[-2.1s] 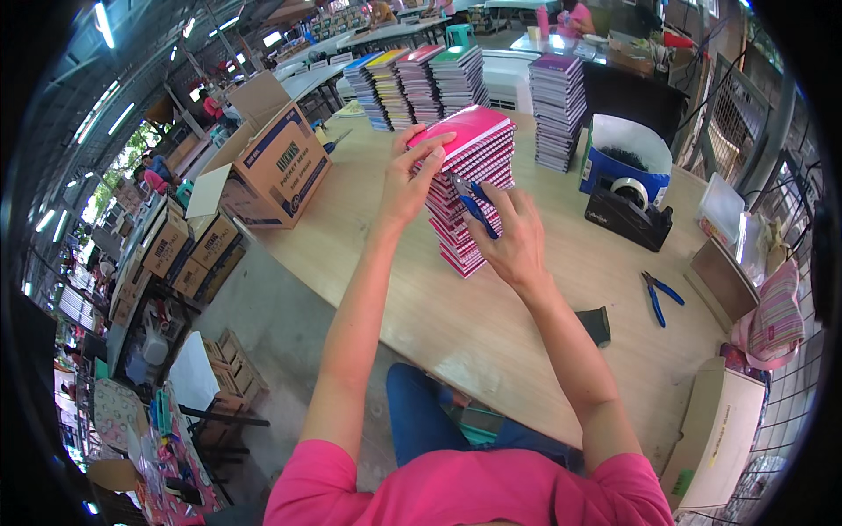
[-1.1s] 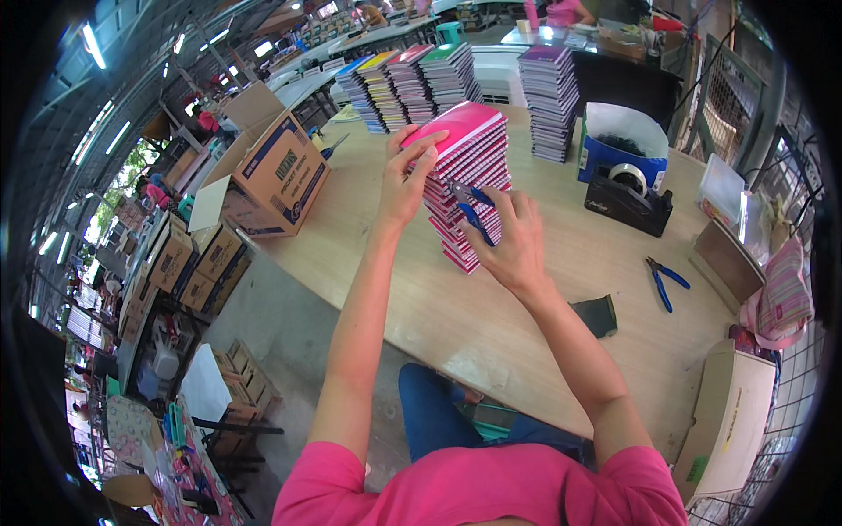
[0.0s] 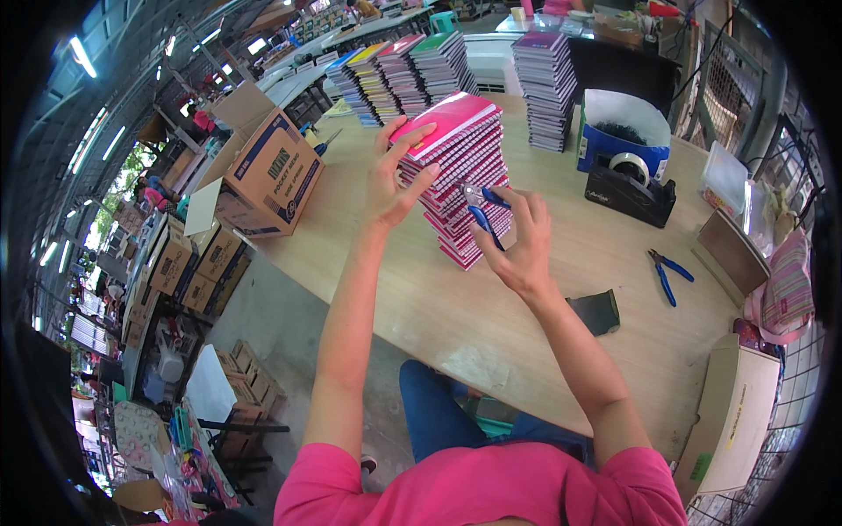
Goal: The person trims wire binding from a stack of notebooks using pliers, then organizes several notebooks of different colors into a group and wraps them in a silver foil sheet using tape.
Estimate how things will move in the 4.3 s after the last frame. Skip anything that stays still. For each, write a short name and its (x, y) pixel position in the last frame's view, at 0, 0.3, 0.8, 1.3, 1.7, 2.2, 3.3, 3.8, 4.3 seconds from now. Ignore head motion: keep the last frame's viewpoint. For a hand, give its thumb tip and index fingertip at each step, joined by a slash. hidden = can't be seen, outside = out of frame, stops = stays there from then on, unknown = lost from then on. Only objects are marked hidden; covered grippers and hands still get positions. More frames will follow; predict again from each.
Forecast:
blue-handled cutting pliers: (483, 209) (468, 203) (464, 203) (467, 204) (465, 204) (491, 217) (463, 207) (469, 215) (469, 218)
left hand: (436, 170)/(429, 130) (419, 167)/(430, 130) (421, 166)/(430, 127) (423, 166)/(432, 128) (427, 178)/(427, 130) (443, 175)/(430, 129) (419, 188)/(433, 129) stops
right hand: (477, 228)/(497, 191) (464, 224)/(484, 184) (461, 222)/(472, 196) (464, 224)/(483, 193) (465, 223)/(479, 190) (487, 238)/(505, 204) (461, 228)/(480, 196) (469, 215)/(471, 212) (464, 232)/(474, 213)

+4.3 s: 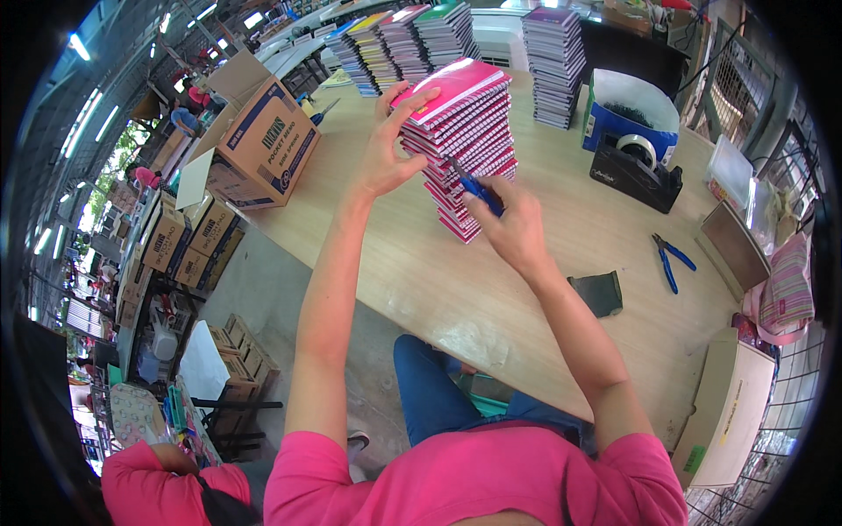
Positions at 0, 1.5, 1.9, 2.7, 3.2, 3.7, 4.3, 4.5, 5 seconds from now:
blue-handled cutting pliers: (475, 188) (473, 192) (477, 198) (480, 207) (473, 203) (475, 206) (493, 216) (486, 217) (484, 214)
left hand: (424, 154)/(438, 94) (428, 164)/(436, 95) (426, 163)/(436, 96) (423, 162)/(432, 92) (422, 162)/(434, 92) (422, 162)/(434, 93) (458, 176)/(400, 101) stops
right hand: (470, 202)/(480, 183) (473, 214)/(491, 180) (472, 197)/(476, 207) (482, 196)/(479, 202) (471, 218)/(485, 193) (475, 226)/(489, 196) (490, 235)/(506, 203) (482, 238)/(499, 205) (480, 233)/(499, 200)

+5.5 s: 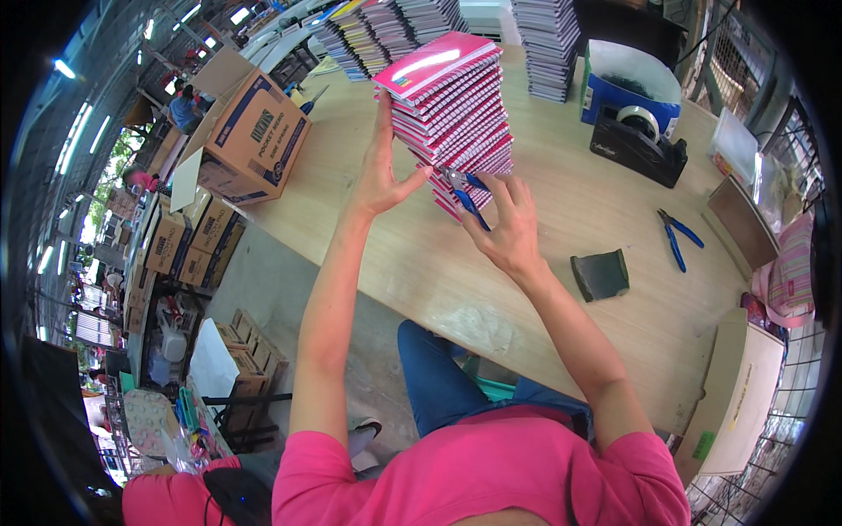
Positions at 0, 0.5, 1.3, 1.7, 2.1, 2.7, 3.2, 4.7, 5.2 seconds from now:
blue-handled cutting pliers: (463, 189) (470, 189) (471, 199) (478, 194) (480, 194) (469, 210) (474, 198) (510, 200) (478, 206)
right hand: (465, 212)/(482, 175) (465, 201)/(473, 185) (467, 206)/(467, 203) (479, 208)/(494, 181) (475, 212)/(488, 188) (467, 215)/(473, 215) (473, 212)/(484, 188) (505, 218)/(517, 194) (477, 218)/(485, 201)

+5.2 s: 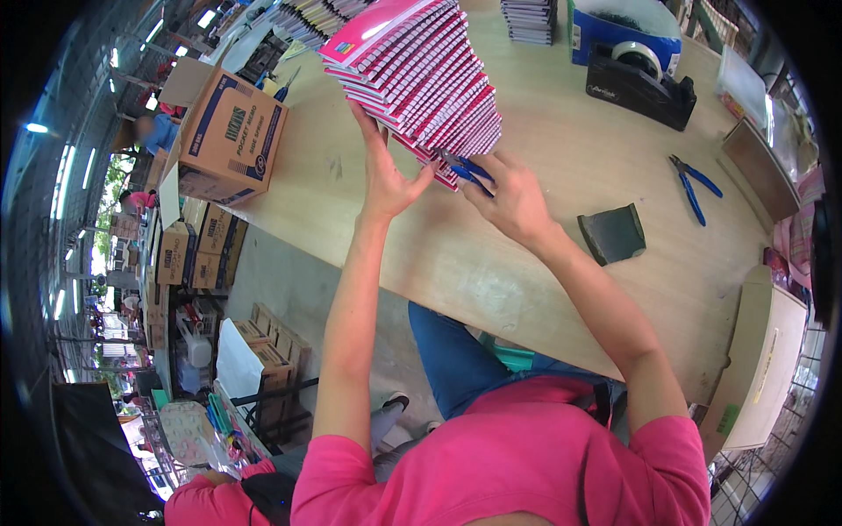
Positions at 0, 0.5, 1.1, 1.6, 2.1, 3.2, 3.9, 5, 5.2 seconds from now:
stack of pink spiral notebooks: (424, 85) (423, 93) (424, 94) (423, 97) (422, 99) (429, 103) (430, 107) (444, 127) (444, 128)
blue-handled cutting pliers: (467, 170) (465, 169) (467, 175) (469, 180) (471, 180) (497, 178) (475, 184) (475, 185) (480, 179)
left hand: (441, 163)/(353, 100) (423, 165)/(351, 99) (416, 165)/(351, 97) (415, 164)/(351, 98) (413, 164)/(352, 98) (450, 173)/(374, 118) (448, 180)/(385, 118) stops
right hand: (467, 184)/(474, 163) (469, 184)/(478, 160) (468, 190)/(478, 167) (475, 196)/(482, 169) (475, 198)/(484, 167) (496, 192)/(504, 174) (482, 202)/(487, 171) (479, 192)/(486, 187) (481, 191)/(490, 185)

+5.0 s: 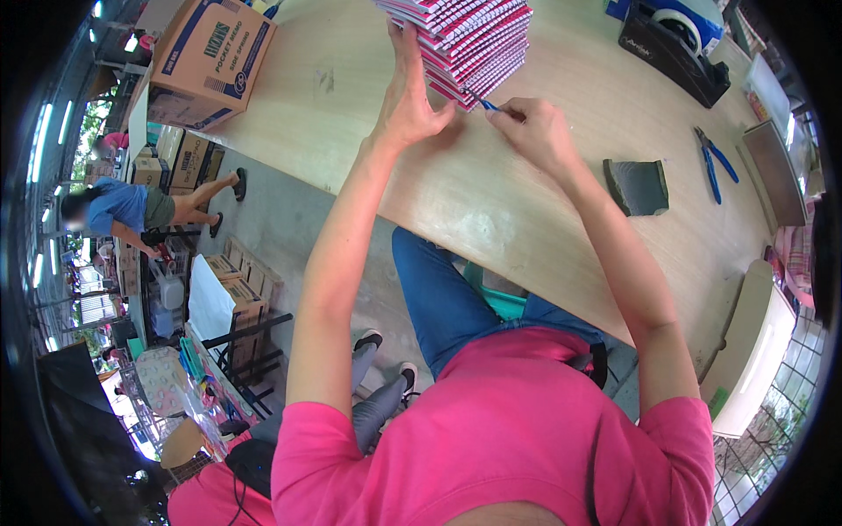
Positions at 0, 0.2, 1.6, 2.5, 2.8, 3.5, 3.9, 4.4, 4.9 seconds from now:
stack of pink spiral notebooks: (467, 39) (466, 41) (471, 40) (469, 46) (471, 50) stops
blue-handled cutting pliers: (491, 108) (498, 103) (520, 111) (499, 108) (502, 106) (509, 118) (495, 114) (496, 120) (491, 108)
left hand: (458, 99)/(404, 22) (459, 98)/(404, 21) (479, 87)/(407, 26) (467, 100)/(404, 27) (456, 106)/(410, 27) (478, 100)/(409, 31) (472, 107)/(410, 27) (460, 107)/(411, 27) (460, 104)/(408, 25)
right hand: (496, 116)/(502, 113) (498, 116)/(507, 111) (518, 130)/(533, 102) (500, 118)/(509, 102) (500, 116)/(511, 110) (509, 137)/(521, 108) (496, 125)/(506, 109) (499, 133)/(511, 110) (500, 112)/(511, 108)

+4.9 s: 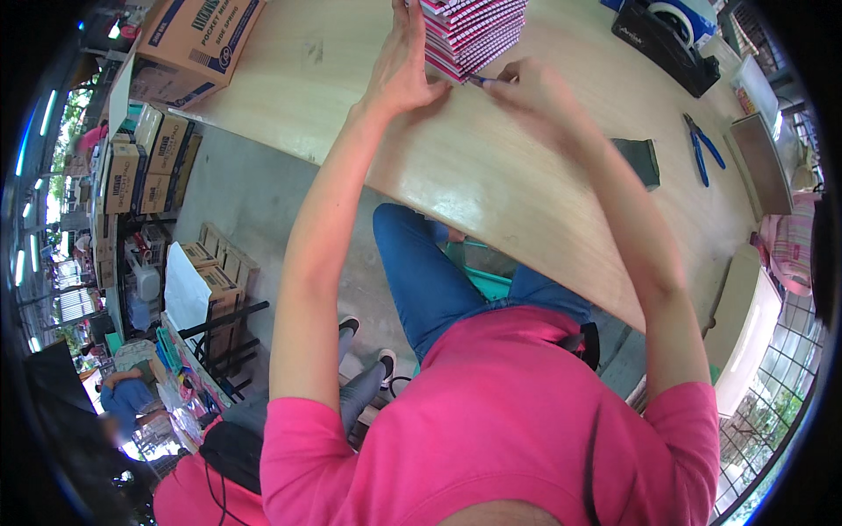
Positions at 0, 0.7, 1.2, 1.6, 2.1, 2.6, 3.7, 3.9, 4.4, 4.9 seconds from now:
stack of pink spiral notebooks: (470, 30) (474, 11) outside outside outside outside outside stops
blue-handled cutting pliers: (485, 82) (525, 90) (690, 214) (693, 224) (693, 224) (693, 224) (693, 224) (693, 224) (686, 221) (717, 181)
left hand: (454, 77)/outside (452, 73)/outside (363, 18)/(372, 12) (445, 39)/(447, 16) (435, 20)/(457, 30) outside (484, 125)/(506, 83) (485, 118)/(505, 81) (483, 116)/(503, 83) (466, 114)/(485, 82)
right hand: (495, 86)/(504, 83) (503, 81)/(516, 86) (680, 222)/(704, 208) (555, 37)/(526, 56) (525, 17)/(501, 27) outside (580, 177)/(632, 171) (586, 172)/(621, 162) (670, 253)/(695, 237) (696, 193)/(709, 194)

